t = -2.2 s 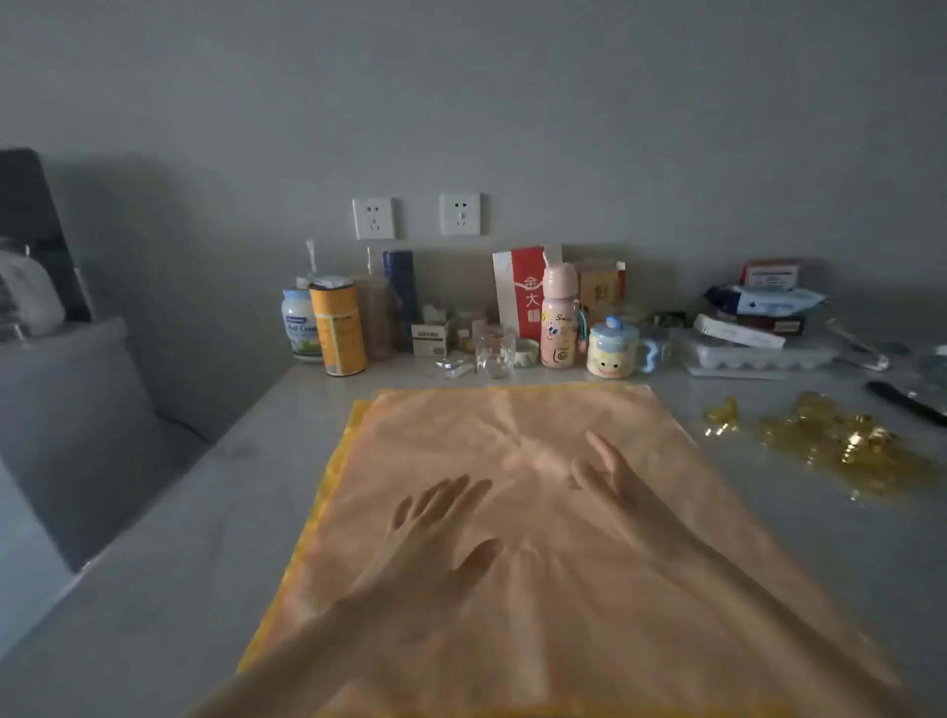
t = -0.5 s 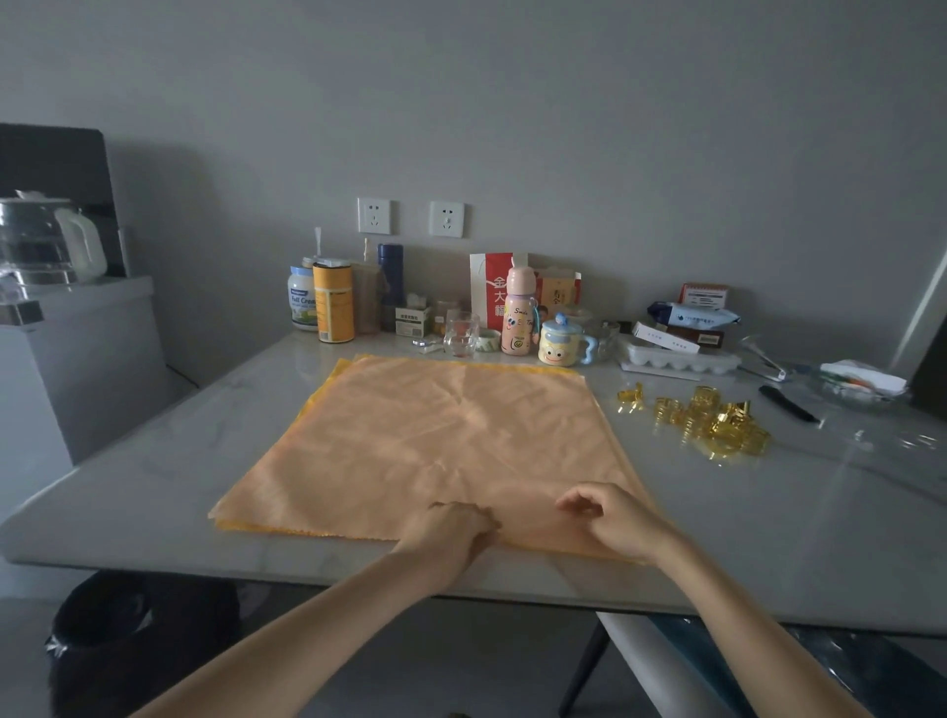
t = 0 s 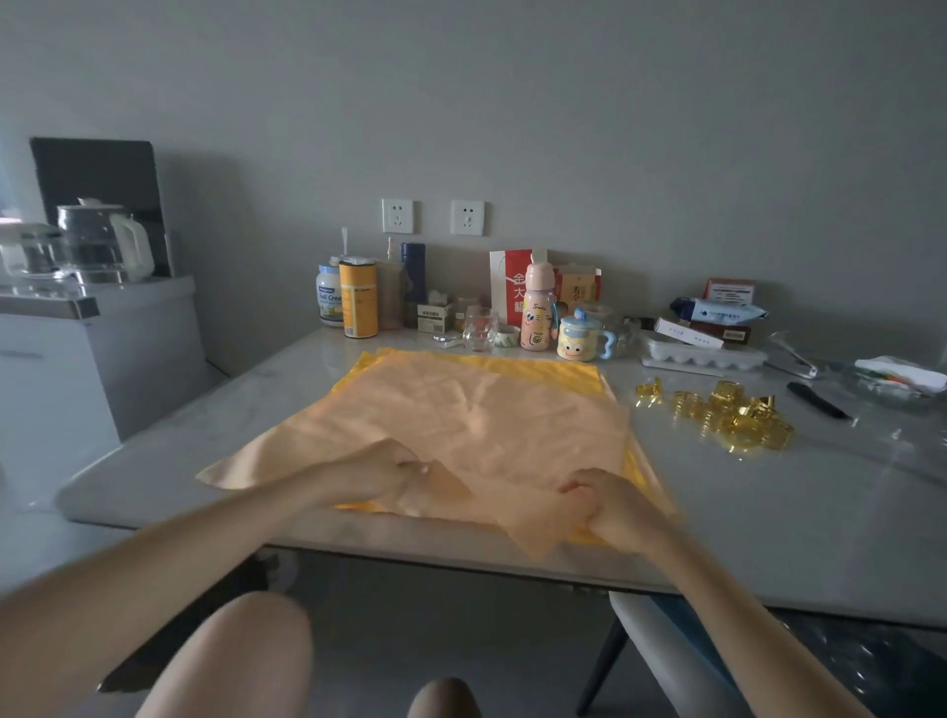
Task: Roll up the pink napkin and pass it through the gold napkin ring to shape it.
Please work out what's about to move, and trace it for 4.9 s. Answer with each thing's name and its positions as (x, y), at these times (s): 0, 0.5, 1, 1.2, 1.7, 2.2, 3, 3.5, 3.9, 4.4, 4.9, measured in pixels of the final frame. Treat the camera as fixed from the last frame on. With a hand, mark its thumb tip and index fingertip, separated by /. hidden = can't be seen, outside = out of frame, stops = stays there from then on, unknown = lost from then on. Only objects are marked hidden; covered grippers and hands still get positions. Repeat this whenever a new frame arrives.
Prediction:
pink cloth napkin: (459, 441) (374, 454) (376, 435) (381, 432) (398, 435) (398, 430) (416, 447) (416, 452) (424, 453) (430, 453) (433, 456)
right hand: (571, 508)/(554, 486) (453, 419)/(454, 425) (436, 384)/(465, 380) (442, 400)/(464, 397) (415, 410)/(427, 392) (462, 389)/(472, 375) (515, 424)/(529, 431) (491, 409)/(502, 417) (464, 388)/(473, 385) (474, 387)/(461, 383) (461, 385)/(453, 385)

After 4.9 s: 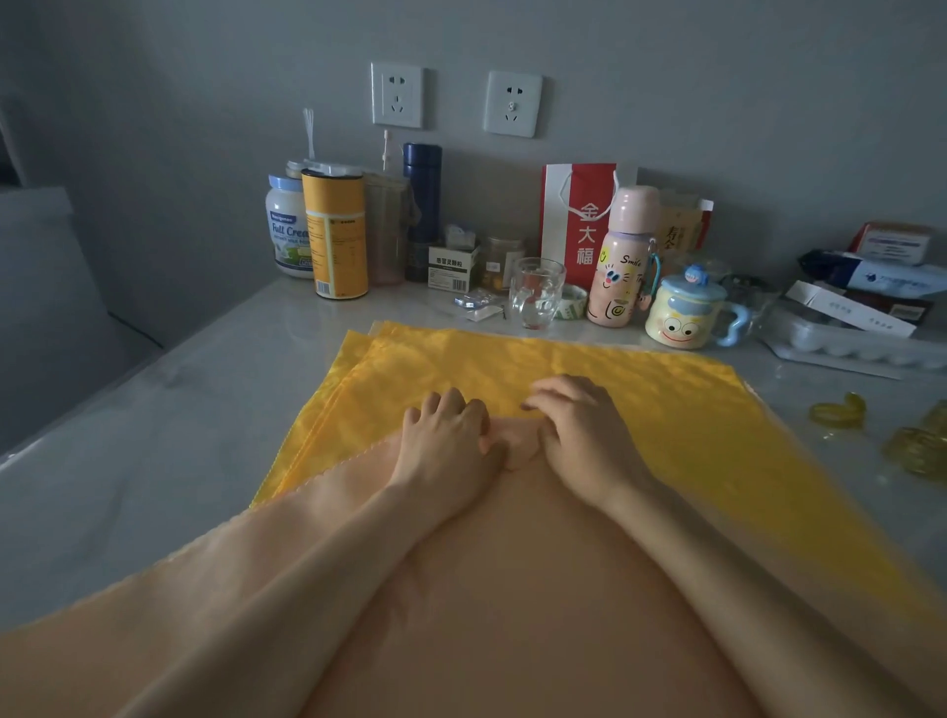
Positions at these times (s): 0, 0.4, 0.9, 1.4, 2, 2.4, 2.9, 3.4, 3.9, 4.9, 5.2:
pink cloth napkin: (511, 585) (514, 596) (505, 598) (502, 599) (509, 604) (514, 601) (513, 605) (514, 598) (520, 613) (524, 640) (520, 630)
left hand: (505, 431)/(486, 416) (485, 421)/(485, 413) (478, 397)/(482, 388) (493, 429)/(497, 413) (499, 413)/(486, 422) (466, 432)/(494, 412) (503, 481)/(486, 464) (510, 471)/(503, 431) (509, 492)/(498, 460) (485, 535)/(508, 520) (464, 528)/(485, 501)
right hand: (547, 422)/(524, 413) (512, 436)/(507, 432) (540, 450)/(518, 440) (483, 444)/(482, 425) (565, 456)/(546, 449) (573, 472)/(547, 461) (529, 483)/(532, 477) (565, 484)/(546, 467) (543, 491)/(553, 498) (560, 546)/(553, 548) (569, 561)/(541, 526)

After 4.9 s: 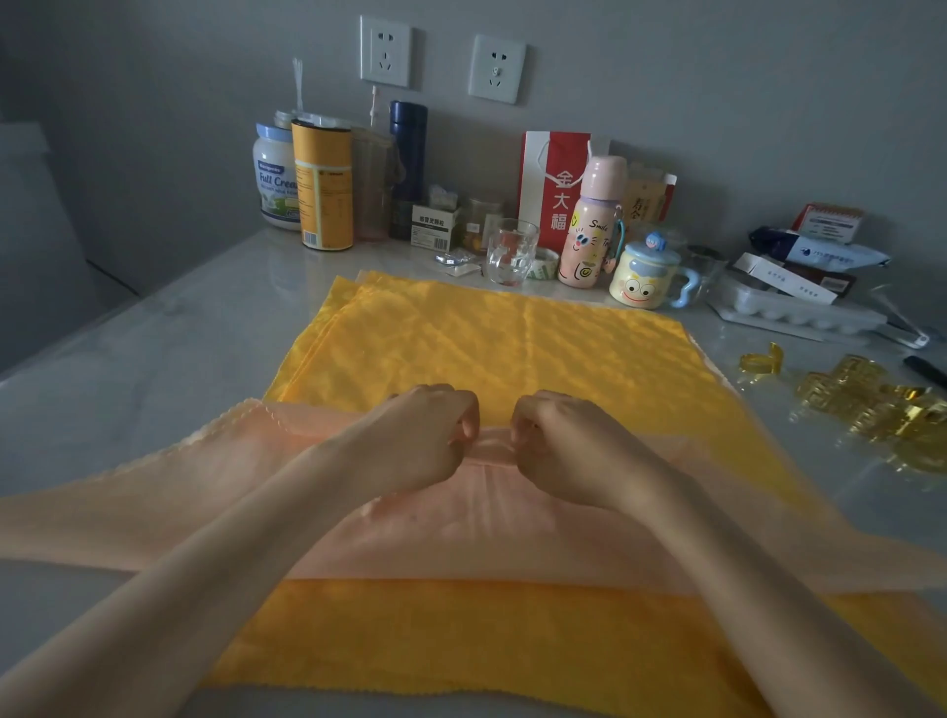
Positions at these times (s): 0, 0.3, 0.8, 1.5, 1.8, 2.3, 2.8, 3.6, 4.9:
pink cloth napkin: (488, 511) (486, 506) (486, 471) (491, 480) (493, 449) (493, 458) (491, 479) (501, 485) (540, 451)
left hand: (459, 433)/(479, 423) (442, 428)/(460, 411) (485, 421)/(466, 400) (442, 433)/(456, 422) (443, 411)/(461, 398) (456, 423)/(468, 416) (497, 433)/(466, 449) (500, 476)/(500, 423) (512, 434)/(497, 419)
right hand: (520, 440)/(515, 441) (527, 452)/(506, 427) (529, 429)/(519, 411) (537, 447)/(529, 419) (548, 421)/(533, 410) (528, 439)/(524, 435) (500, 469)/(523, 491) (507, 462)/(511, 423) (702, 437)/(703, 446)

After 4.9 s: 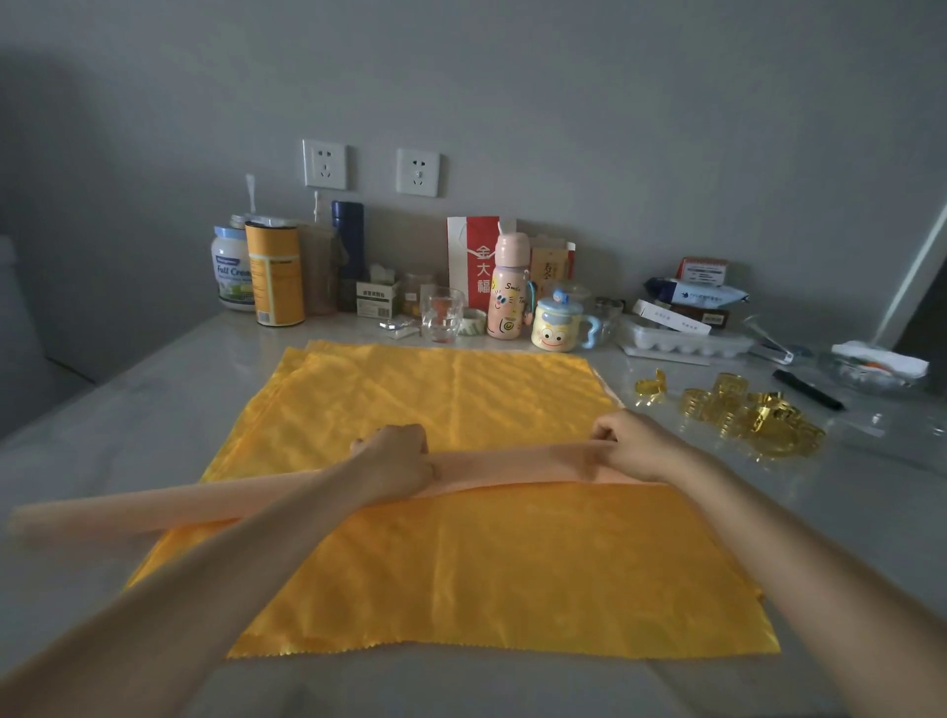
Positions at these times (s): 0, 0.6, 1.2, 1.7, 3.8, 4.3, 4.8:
pink cloth napkin: (459, 471) (454, 466) (433, 499) (396, 480) hidden hidden (395, 434)
gold napkin ring: (695, 403) (695, 403) (695, 403) (695, 403) (695, 403) (684, 391) (488, 412)
left hand: (431, 457)/(422, 449) (477, 431)/(461, 468) (441, 478)/(451, 477) (358, 465)/(352, 460) unknown
right hand: (587, 444)/(589, 451) (513, 461)/(514, 460) (449, 463)/(444, 457) (415, 458)/(391, 441) (678, 428)/(676, 408) (664, 407)/(669, 418) (484, 414)/(466, 422)

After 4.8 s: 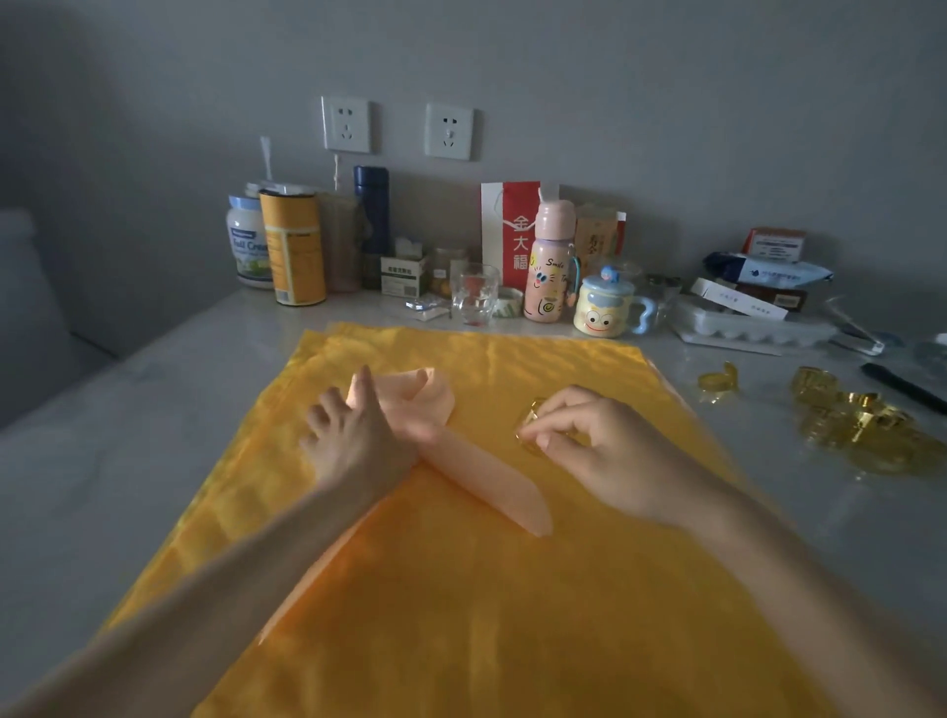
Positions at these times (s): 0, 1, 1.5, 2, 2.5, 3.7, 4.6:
pink cloth napkin: (422, 437) (383, 456) (373, 452) (369, 446) (372, 446) (404, 473) (393, 461)
gold napkin ring: (536, 420) (532, 479) (488, 503) (473, 492) (485, 483) (410, 430) (435, 422)
left hand: (406, 433)/(364, 362) (471, 510)/(497, 455) (462, 474)/(478, 465) (442, 484)/(464, 437) (481, 485)/(487, 430) (425, 441)/(432, 403) (415, 402)/(424, 409)
right hand: (531, 426)/(508, 433) (546, 473)/(540, 505) (498, 495)/(472, 498) (485, 487)/(484, 498) (492, 465)/(499, 468) (430, 434)/(400, 439) (448, 425)/(430, 431)

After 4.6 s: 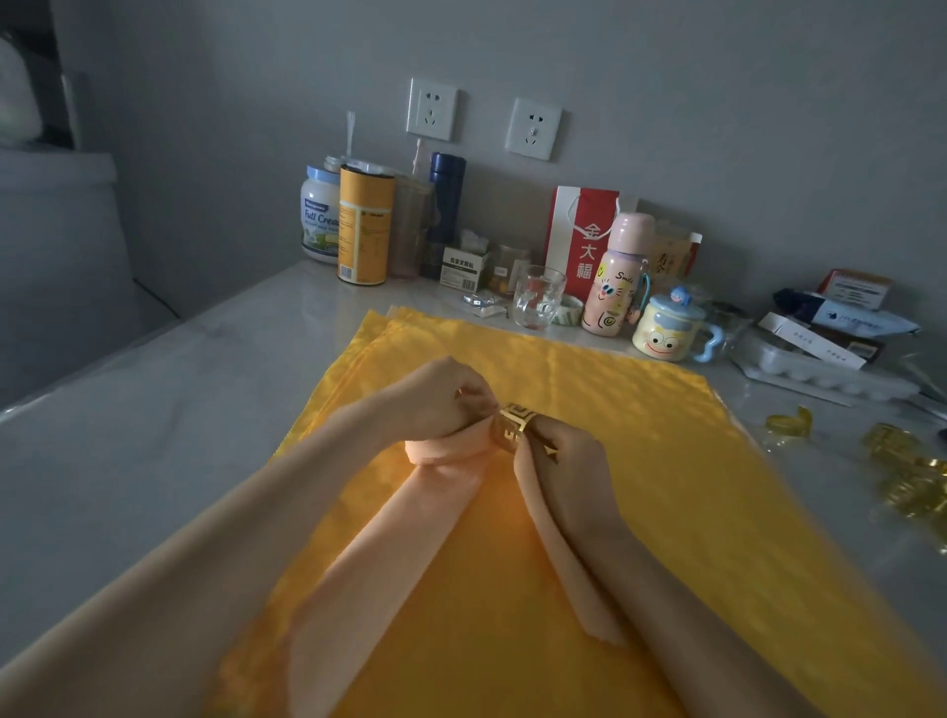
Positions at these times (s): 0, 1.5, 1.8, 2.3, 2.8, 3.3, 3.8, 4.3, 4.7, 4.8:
pink cloth napkin: (462, 459) (514, 469) (513, 466) (523, 433) (481, 416) (474, 445) (491, 444) (528, 442) (513, 441) (522, 435)
gold napkin ring: (512, 426) (503, 425) (506, 422) (497, 408) (520, 414) (518, 440) (546, 434) (476, 430) (462, 439) (483, 432)
left hand: (491, 402)/(497, 410) (505, 452)/(520, 400) (514, 445)/(526, 395) (479, 437)/(502, 376) (472, 368)/(443, 398) (449, 439)/(460, 436) (470, 425)/(471, 414) (501, 456)/(515, 401) (495, 475)/(495, 392) (489, 478)/(468, 379)
right hand: (524, 431)/(503, 434) (522, 420)/(513, 452) (534, 416)/(521, 445) (546, 403)/(528, 398) (538, 402)/(529, 403) (533, 426)/(540, 398) (561, 408)/(556, 391) (554, 417)/(544, 412) (521, 431)/(500, 434) (538, 422)/(520, 428)

